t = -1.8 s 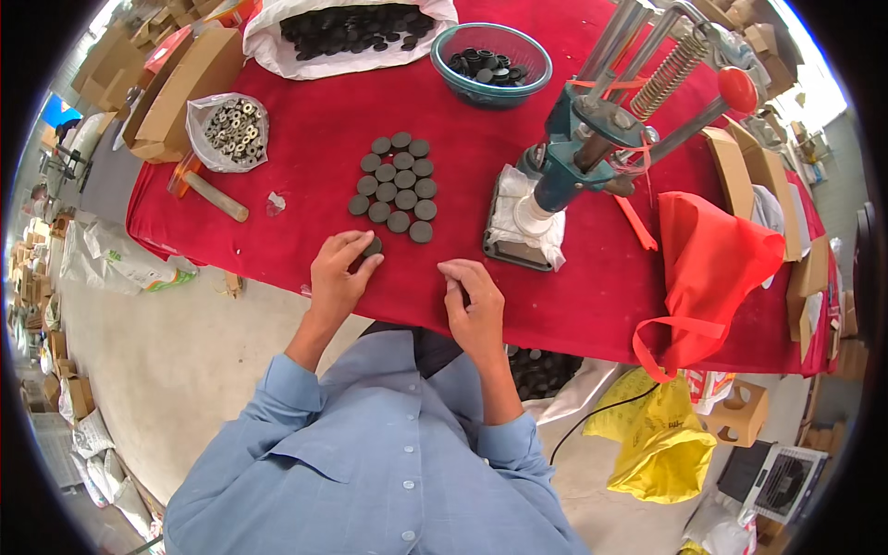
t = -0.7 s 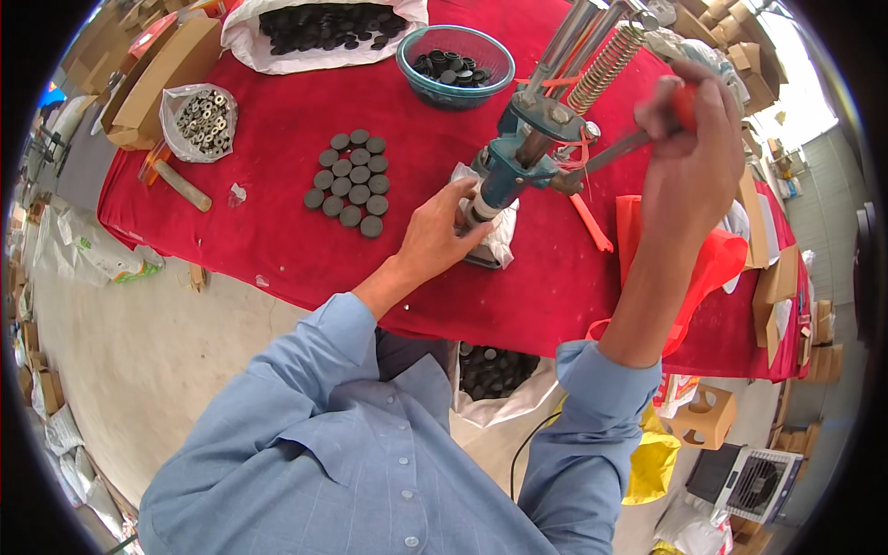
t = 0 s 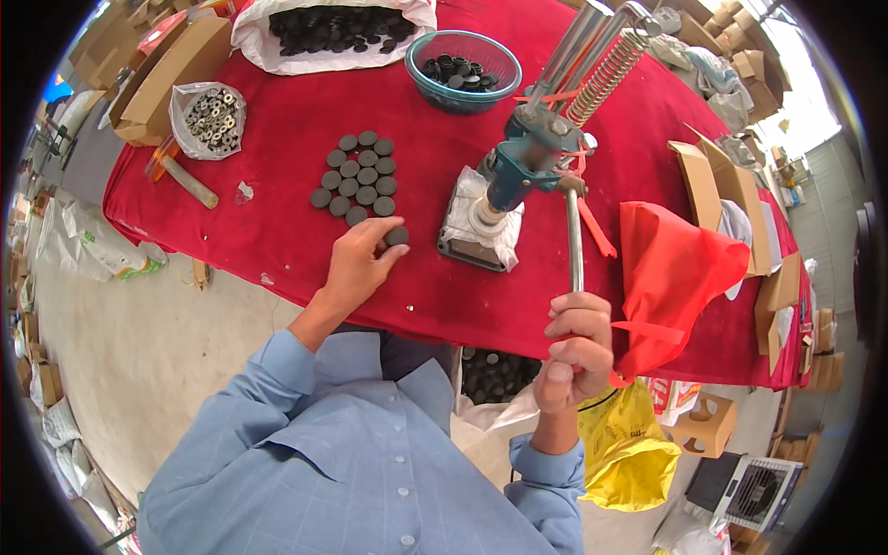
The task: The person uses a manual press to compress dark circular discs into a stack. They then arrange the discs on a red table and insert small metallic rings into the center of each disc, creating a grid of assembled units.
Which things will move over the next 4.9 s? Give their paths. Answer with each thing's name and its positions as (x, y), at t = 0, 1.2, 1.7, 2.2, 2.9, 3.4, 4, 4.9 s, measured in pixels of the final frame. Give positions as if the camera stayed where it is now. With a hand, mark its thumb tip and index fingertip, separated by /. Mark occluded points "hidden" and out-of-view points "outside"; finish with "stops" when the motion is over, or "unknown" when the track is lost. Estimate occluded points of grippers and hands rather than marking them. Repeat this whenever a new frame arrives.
press lever with red knob: (576, 271) (584, 260) (626, 184) (570, 268) (616, 212) (621, 196) (581, 266) (621, 199)
dark round disc stack: (357, 215) (361, 237) (477, 218) hidden hidden hidden hidden hidden
dark round disc stack: (384, 205) (384, 205) (384, 205) (381, 205) (454, 213) (480, 214) hidden hidden
dark round disc stack: (366, 196) (366, 196) (366, 196) (366, 196) (366, 196) (366, 196) (369, 191) (476, 211)
left hand: (402, 252)/(397, 221) (370, 252)/(370, 225) (493, 231)/(483, 186) (387, 225)/(384, 202) (464, 225)/(445, 190) (504, 230)/(484, 183) (382, 213)/(385, 187) (492, 224)/(486, 181)
right hand: (552, 360)/(561, 343) (557, 338)/(579, 329) (676, 161)/(678, 154) (534, 360)/(553, 346) (650, 236)/(660, 224) (666, 196)/(669, 183) (551, 340)/(575, 330) (658, 190)/(674, 185)

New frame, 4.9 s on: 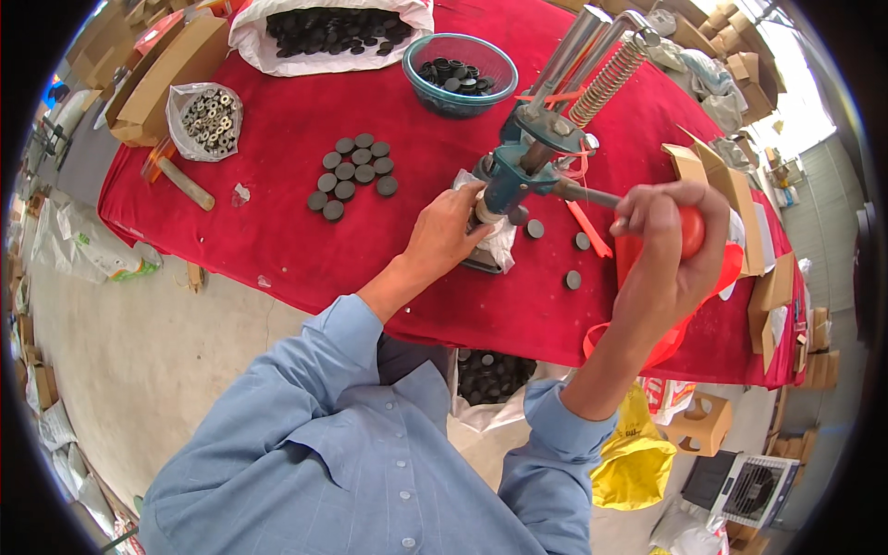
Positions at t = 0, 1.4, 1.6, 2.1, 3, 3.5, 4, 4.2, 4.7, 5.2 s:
press lever with red knob: (617, 204) (617, 213) (571, 270) (607, 235) (568, 268) (622, 200) (583, 264) (568, 267) (587, 256) (613, 224)
dark round disc stack: (333, 210) (477, 215) hidden hidden hidden hidden hidden hidden hidden hidden
dark round disc stack: (316, 201) (316, 201) (316, 201) (333, 210) hidden hidden hidden hidden hidden hidden
dark round disc stack: (387, 186) (387, 186) (387, 186) (387, 186) (384, 182) (467, 221) hidden hidden hidden hidden
dark round disc stack: (344, 190) (344, 190) (344, 190) (344, 190) (344, 190) (344, 190) (344, 190) (343, 188) (384, 217) (475, 216)
left hand: (489, 227)/(483, 185) (494, 229)/(485, 186) (428, 213)/(418, 184) (349, 216)/(340, 192) (392, 197)/(391, 176) (470, 234)/(463, 193) (426, 204)/(419, 182) (349, 199)/(343, 176) (395, 228)/(387, 202) (488, 229)/(478, 187)
right hand: (654, 195)/(669, 191) (663, 216)/(661, 213) (551, 347)/(570, 339) (618, 275)/(640, 256) (530, 357)/(558, 342) (661, 193)/(663, 184) (562, 339)/(583, 321) (532, 356)/(560, 337) (571, 328)/(598, 307) (639, 249)/(645, 239)

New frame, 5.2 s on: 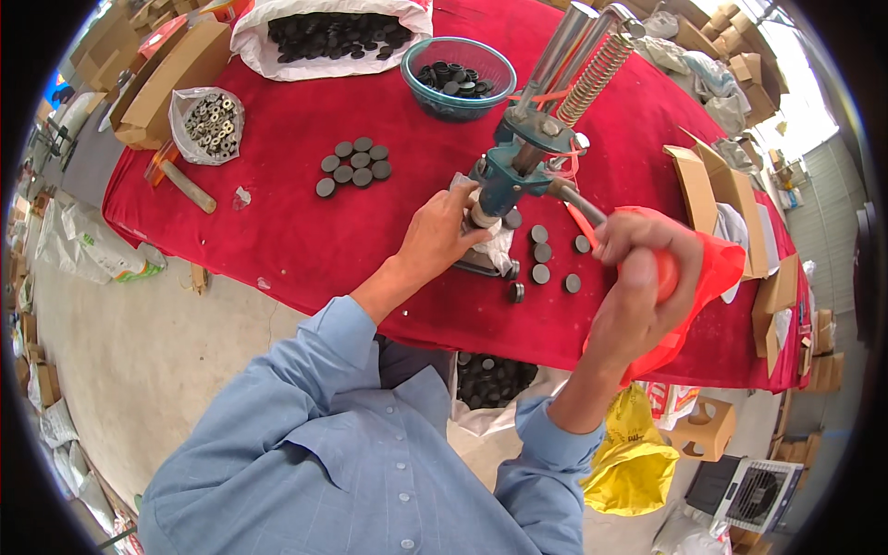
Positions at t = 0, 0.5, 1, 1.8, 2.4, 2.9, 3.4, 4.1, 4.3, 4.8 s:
press lever with red knob: (602, 222) (571, 262) (615, 192) (565, 262) (573, 260) (598, 213) (565, 261) (609, 198) (601, 204) (564, 261)
dark round disc stack: (325, 187) (326, 193) (456, 210) hidden hidden hidden hidden hidden hidden hidden
dark round disc stack: (362, 178) (362, 178) (362, 178) (384, 195) (402, 210) (468, 218) hidden hidden hidden hidden
dark round disc stack: (382, 169) (382, 169) (382, 169) (382, 169) (382, 169) (382, 169) (380, 170) (468, 223) (468, 220) hidden
left hand: (484, 232)/(473, 189) (340, 202)/(332, 181) (466, 223)/(454, 177) (395, 191)/(390, 171) (411, 225)/(405, 192) (484, 231)/(478, 189) (386, 185)/(390, 166) (486, 234)/(479, 190) (487, 227)/(481, 184) (347, 186)/(340, 164)
right hand: (630, 247)/(637, 237) (544, 337)/(572, 323) (664, 168)/(657, 167) (549, 343)/(571, 327) (557, 339)/(580, 319) (639, 235)/(643, 230) (532, 356)/(557, 331) (673, 186)/(651, 189) (664, 215)/(647, 209) (539, 363)/(554, 333)

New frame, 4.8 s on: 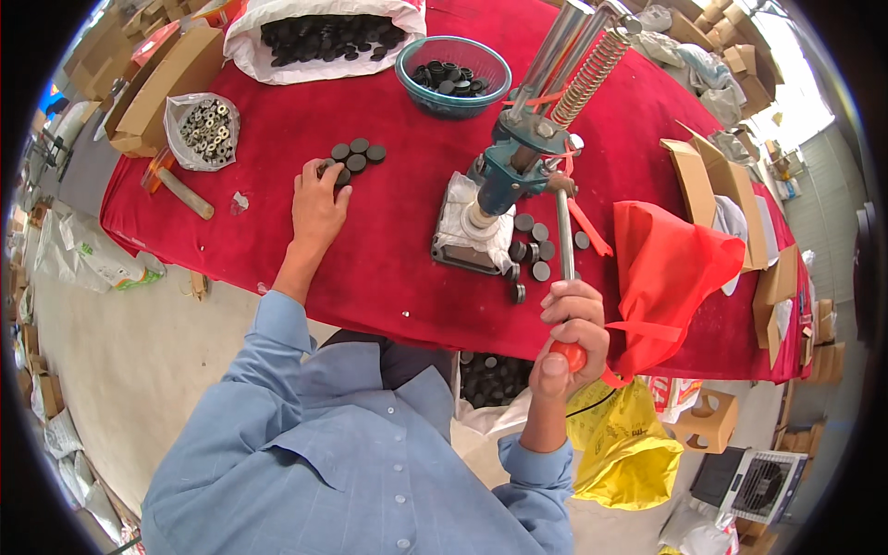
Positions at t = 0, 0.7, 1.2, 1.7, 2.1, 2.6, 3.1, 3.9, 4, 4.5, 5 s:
press lever with red knob: (568, 261) (615, 197) (586, 241) (569, 262) (606, 206) (583, 245) (563, 260) (604, 203) (596, 210) (571, 260) (609, 192)
dark round disc stack: (340, 176) (466, 218) hidden hidden hidden hidden hidden hidden hidden hidden hidden
dark round disc stack: (375, 154) (375, 154) (375, 154) (374, 156) (459, 224) hidden hidden hidden hidden hidden hidden
dark round disc stack: (355, 162) (355, 162) (355, 162) (355, 162) (355, 162) (355, 162) (351, 179) (473, 216) (470, 214) hidden hidden
dark round disc stack: (326, 165) (326, 165) (326, 165) (326, 165) (326, 165) (326, 165) (326, 165) (326, 165) (326, 165) (330, 169) (469, 220)
left hand: (347, 188)/(339, 166) (470, 231)/(463, 188) (470, 217)/(460, 184) (384, 177)/(388, 157) (464, 238)/(452, 187) (460, 209)/(451, 181) (362, 189)/(358, 165) (491, 233)/(482, 185) (490, 231)/(481, 185) (335, 179)/(330, 157) (480, 235)/(472, 192)
right hand: (544, 363)/(558, 332) (675, 177)/(649, 180) (595, 330)/(595, 295) (543, 356)/(557, 327) (661, 236)/(635, 222) (587, 340)/(585, 305) (537, 370)/(548, 335) (665, 221)/(639, 217) (656, 249)/(632, 241) (549, 360)/(558, 326) (674, 184)/(643, 190)

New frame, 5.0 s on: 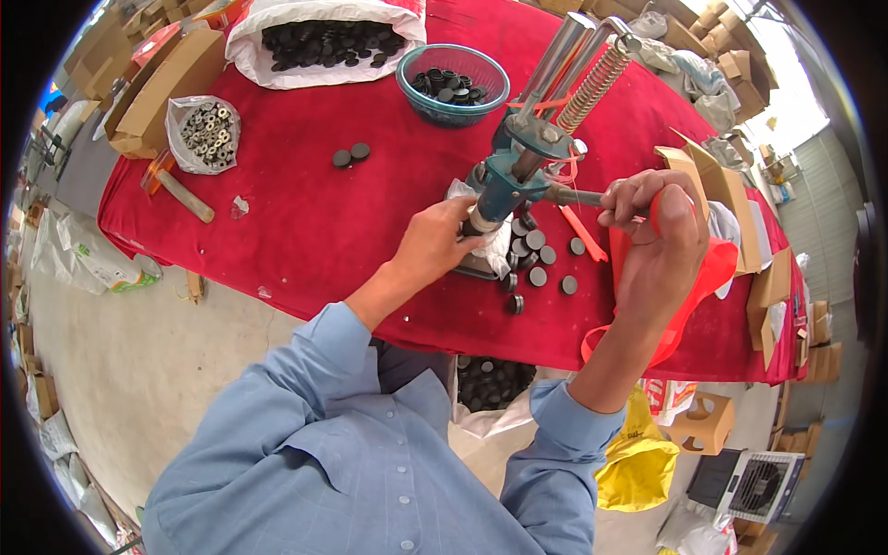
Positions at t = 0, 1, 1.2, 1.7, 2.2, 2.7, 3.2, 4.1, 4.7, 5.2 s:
press lever with red knob: (605, 200) (568, 259) (594, 234) (595, 228) (560, 263) (607, 198) (600, 201) (561, 263) (607, 156) (617, 146)
dark round disc stack: (341, 158) (345, 175) (433, 215) (472, 221) hidden hidden hidden hidden hidden hidden
dark round disc stack: (359, 151) (359, 151) (359, 151) (359, 151) (357, 155) (452, 219) (465, 224) (468, 225) (477, 299) hidden
left hand: (478, 241)/(470, 199) (362, 182)/(355, 158) (439, 225)/(428, 184) (483, 232)/(473, 191) (361, 165)/(359, 143) (456, 235)/(451, 196) (480, 241)/(476, 193) (479, 240)/(475, 195) (477, 310)/(481, 287) (511, 340)/(508, 280)
right hand: (666, 191)/(638, 197) (548, 354)/(557, 325) (614, 290)/(604, 270) (621, 283)/(607, 265) (533, 366)/(542, 336) (667, 188)/(632, 199) (669, 209)/(637, 218) (537, 365)/(545, 336) (632, 124)/(619, 111) (567, 193)/(546, 175)

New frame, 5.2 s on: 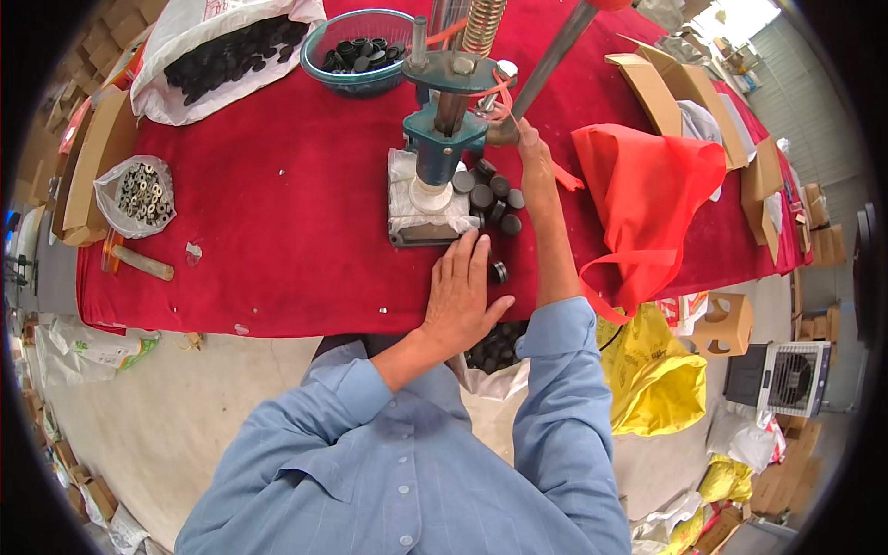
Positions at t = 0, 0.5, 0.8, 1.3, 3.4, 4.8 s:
left hand: (505, 297)/(483, 237) (502, 289)/(485, 235) (497, 284)/(488, 233) (506, 250)/(510, 223) (380, 292)/(376, 262) (379, 304)/(375, 268)
right hand: (521, 127)/(494, 114) (458, 191)/(469, 164) (533, 200)/(535, 188) (536, 231)/(542, 208) (393, 276)/(388, 262) (394, 303)/(382, 254)

